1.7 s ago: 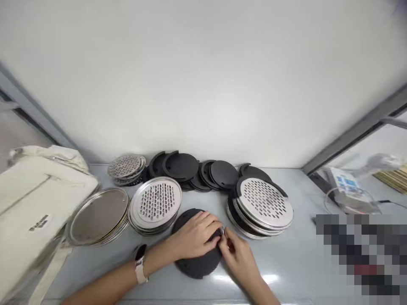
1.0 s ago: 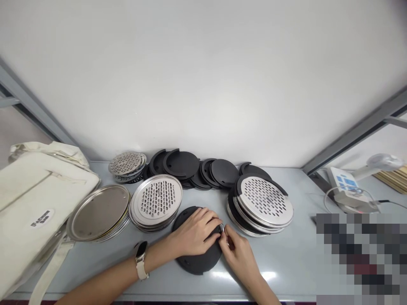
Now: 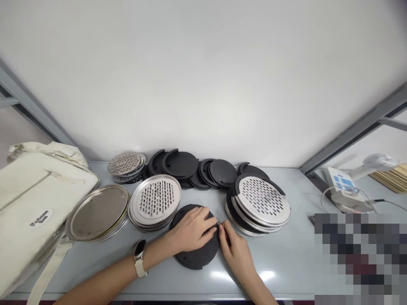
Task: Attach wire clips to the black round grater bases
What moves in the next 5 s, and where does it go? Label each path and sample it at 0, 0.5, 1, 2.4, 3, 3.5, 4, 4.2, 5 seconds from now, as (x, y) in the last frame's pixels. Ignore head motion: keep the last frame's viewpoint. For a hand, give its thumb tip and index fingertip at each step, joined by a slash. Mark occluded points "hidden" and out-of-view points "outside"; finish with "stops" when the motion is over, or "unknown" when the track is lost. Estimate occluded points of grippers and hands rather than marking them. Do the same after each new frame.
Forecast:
left hand: (213, 228)/(211, 229) (213, 229)/(210, 231) (215, 230)/(211, 232) (213, 234)/(209, 234) (213, 234)/(218, 231) (213, 233)/(217, 231) (214, 234)/(222, 227) (214, 233)/(225, 222) (214, 234)/(220, 225)

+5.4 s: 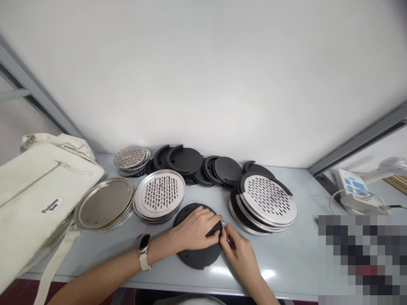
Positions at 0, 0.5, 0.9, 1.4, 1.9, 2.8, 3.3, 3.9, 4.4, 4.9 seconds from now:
left hand: (217, 231)/(223, 223) (217, 227)/(222, 220) (216, 227)/(214, 226) (216, 227)/(215, 225) (217, 227)/(220, 225) (216, 227)/(218, 221) (216, 227)/(211, 223) (218, 228)/(225, 221) (218, 227)/(225, 218) (217, 228)/(221, 219)
right hand: (222, 232)/(224, 241) (221, 235)/(227, 246) (226, 228)/(227, 237) (224, 227)/(223, 234) (223, 228)/(222, 233) (223, 229)/(223, 236) (224, 228)/(222, 235) stops

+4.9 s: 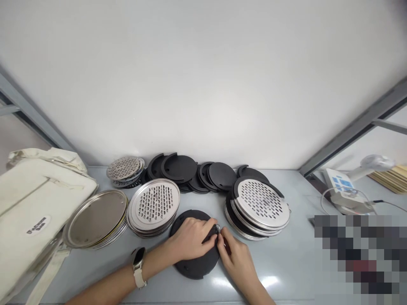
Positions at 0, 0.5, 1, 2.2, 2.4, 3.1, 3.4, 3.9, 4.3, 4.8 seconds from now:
black round grater base: (195, 245) (195, 245) (194, 244) (193, 240) (194, 242) (197, 256) stops
small metal wire clip: (218, 227) (218, 228) (218, 229) (221, 235) (223, 233) (222, 239) stops
left hand: (214, 236)/(217, 227) (214, 235)/(215, 226) (214, 235)/(214, 224) (212, 228)/(206, 228) (211, 232)/(207, 230) (212, 249)/(202, 246) stops
right hand: (219, 237)/(219, 241) (219, 237)/(218, 240) (220, 237)/(219, 241) (223, 244)/(223, 251) (224, 243)/(224, 250) (224, 242)/(223, 250) (225, 241)/(225, 253) (225, 244)/(229, 259) (224, 246)/(230, 257) (224, 244)/(227, 253)

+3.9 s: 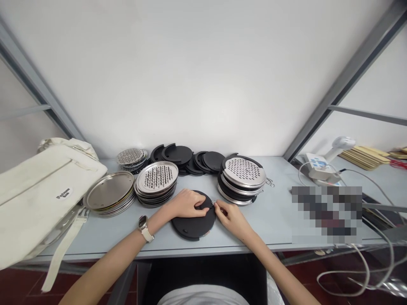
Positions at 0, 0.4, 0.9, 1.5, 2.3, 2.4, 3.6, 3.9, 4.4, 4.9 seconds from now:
right hand: (215, 205)/(219, 216) (215, 207)/(220, 214) (215, 205)/(218, 212) (215, 205)/(221, 216) (215, 206)/(222, 216) (215, 206)/(221, 214) (215, 204)/(211, 202) stops

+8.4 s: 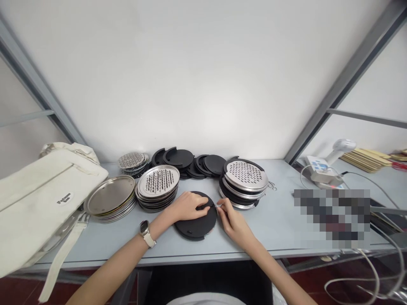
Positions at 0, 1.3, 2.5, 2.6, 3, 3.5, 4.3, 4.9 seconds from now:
black round grater base: (195, 216) (196, 223) stops
left hand: (208, 208)/(201, 210) (210, 218)/(201, 216) stops

